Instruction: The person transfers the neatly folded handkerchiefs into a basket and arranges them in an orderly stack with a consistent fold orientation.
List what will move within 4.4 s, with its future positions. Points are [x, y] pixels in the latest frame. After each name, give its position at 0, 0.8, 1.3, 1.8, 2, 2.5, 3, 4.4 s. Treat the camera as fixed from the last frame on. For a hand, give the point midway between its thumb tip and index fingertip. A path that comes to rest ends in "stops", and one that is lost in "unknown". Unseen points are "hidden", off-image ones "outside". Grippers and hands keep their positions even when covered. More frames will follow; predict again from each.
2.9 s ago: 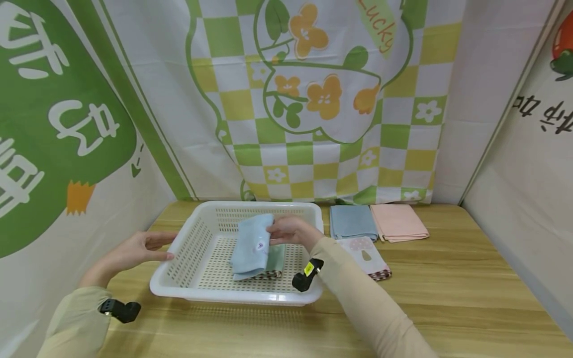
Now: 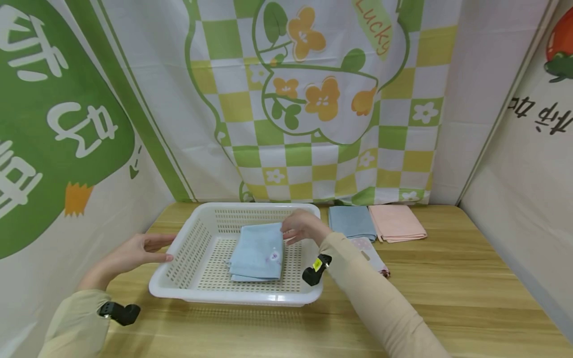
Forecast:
right hand: [273, 227] [275, 221] [278, 218] [284, 215] [285, 214] [293, 213] [300, 212] [322, 215]

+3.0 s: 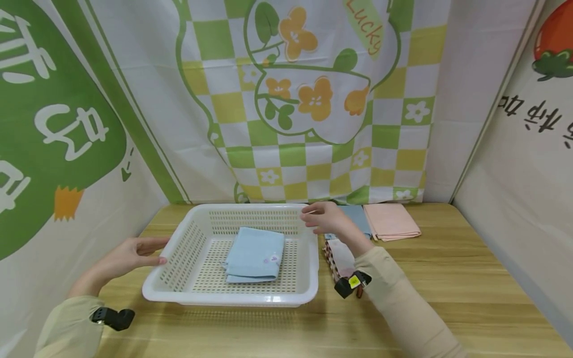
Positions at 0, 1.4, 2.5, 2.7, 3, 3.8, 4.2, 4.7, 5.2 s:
right hand: [294, 213] [316, 215] [333, 221] [336, 223] [340, 226] [352, 231] [356, 233] [358, 238] [359, 241]

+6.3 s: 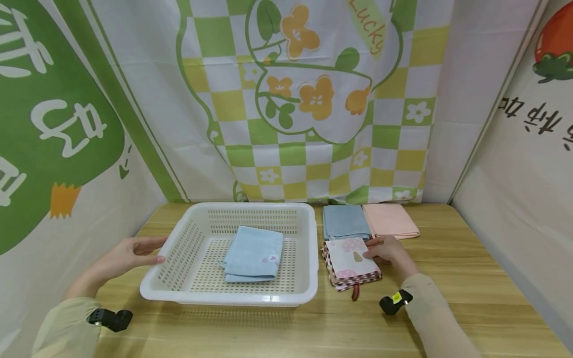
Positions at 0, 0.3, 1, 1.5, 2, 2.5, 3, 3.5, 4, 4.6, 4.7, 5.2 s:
right hand: [356, 249] [355, 249] [353, 250] [354, 249] [353, 248] [352, 247] [351, 244] [352, 242] [352, 241] [353, 238] stops

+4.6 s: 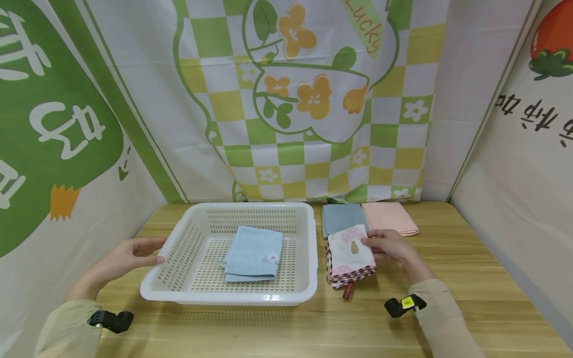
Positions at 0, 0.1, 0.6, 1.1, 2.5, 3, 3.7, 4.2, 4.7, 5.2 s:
white and pink handkerchief with red checkered trim: [350, 254] [350, 254] [351, 251] [352, 248] [355, 237] [356, 234] [353, 225] [351, 218] [346, 214] [337, 212]
right hand: [352, 237] [352, 236] [353, 234] [354, 231] [358, 222] [358, 218] [357, 208] [356, 202] [352, 198] [342, 196]

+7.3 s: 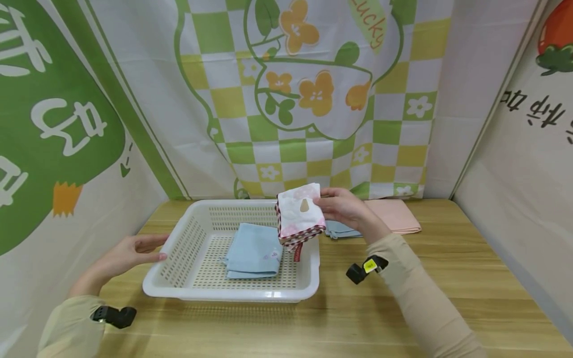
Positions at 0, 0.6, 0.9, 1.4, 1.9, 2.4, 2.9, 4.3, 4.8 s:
white and pink handkerchief with red checkered trim: [300, 213] [288, 217] [283, 219] [276, 220] [270, 222] [265, 224] [259, 226] [250, 229] [248, 231]
right hand: [305, 198] [293, 202] [288, 205] [281, 206] [275, 209] [269, 210] [264, 213] [254, 217] [252, 219]

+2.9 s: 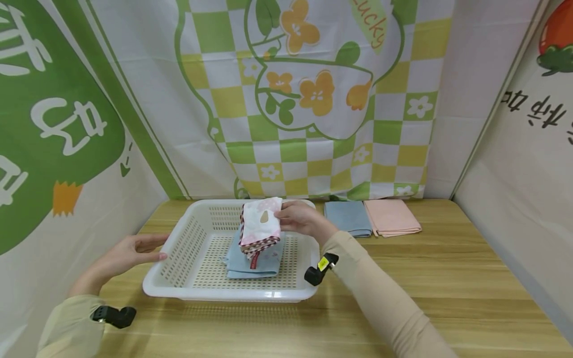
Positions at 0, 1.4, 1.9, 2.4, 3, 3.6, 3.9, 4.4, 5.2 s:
white and pink handkerchief with red checkered trim: [260, 226] [250, 229] [249, 231] [244, 234] [250, 236] [251, 237] [251, 237] [253, 239] [255, 241]
right hand: [265, 213] [254, 217] [252, 219] [248, 221] [255, 222] [257, 223] [257, 222] [262, 221] [268, 218]

